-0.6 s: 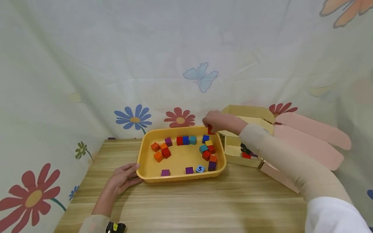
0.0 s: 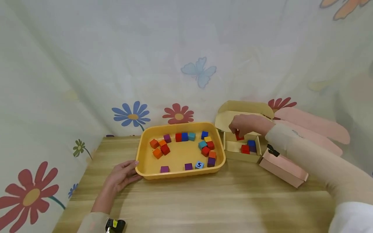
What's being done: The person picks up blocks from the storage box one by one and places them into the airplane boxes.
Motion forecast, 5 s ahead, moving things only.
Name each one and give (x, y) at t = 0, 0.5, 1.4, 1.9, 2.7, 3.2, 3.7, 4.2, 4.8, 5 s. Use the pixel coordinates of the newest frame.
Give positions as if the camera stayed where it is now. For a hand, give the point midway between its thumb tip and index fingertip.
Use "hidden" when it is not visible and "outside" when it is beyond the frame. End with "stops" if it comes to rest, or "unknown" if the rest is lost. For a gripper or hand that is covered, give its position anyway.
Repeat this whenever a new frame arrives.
red cube: (238, 135) (241, 141) (243, 145) (243, 145) (245, 144) stops
red cube: (165, 149) (165, 149) (165, 149) (165, 149) (165, 149) (165, 149) (165, 149) (164, 152) (167, 151) (174, 142)
right hand: (234, 135) (236, 139) (239, 141) (238, 143) (200, 143) (169, 150) (163, 150) (160, 152) (161, 150) (170, 145)

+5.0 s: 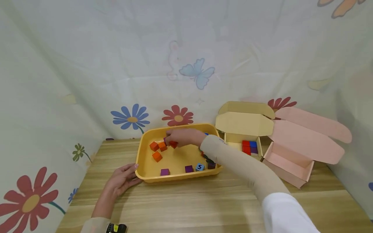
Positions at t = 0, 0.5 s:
red cube: (174, 144) (205, 134)
right hand: (170, 147) (200, 136)

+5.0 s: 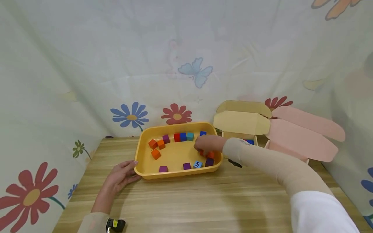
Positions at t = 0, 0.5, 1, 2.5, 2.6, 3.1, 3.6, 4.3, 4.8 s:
red cube: (203, 153) (203, 137) (220, 128) hidden hidden hidden (237, 140) stops
right hand: (198, 153) (199, 139) (215, 130) (229, 141) (229, 142) (228, 144) (211, 134) (172, 138) (170, 138)

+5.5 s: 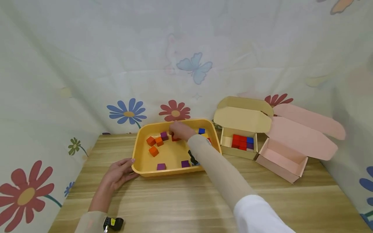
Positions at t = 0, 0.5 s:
red cube: (175, 137) (194, 125)
right hand: (169, 136) (188, 126)

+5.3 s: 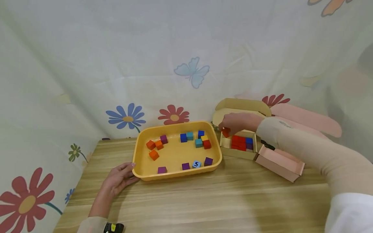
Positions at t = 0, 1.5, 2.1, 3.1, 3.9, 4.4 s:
orange cube: (226, 133) (227, 142) (228, 143) hidden (228, 142) (228, 142)
right hand: (221, 133) (221, 143) (221, 141) (171, 143) (155, 145) (156, 140)

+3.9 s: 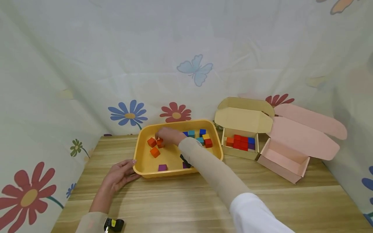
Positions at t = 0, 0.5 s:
orange cube: (160, 143) (162, 135)

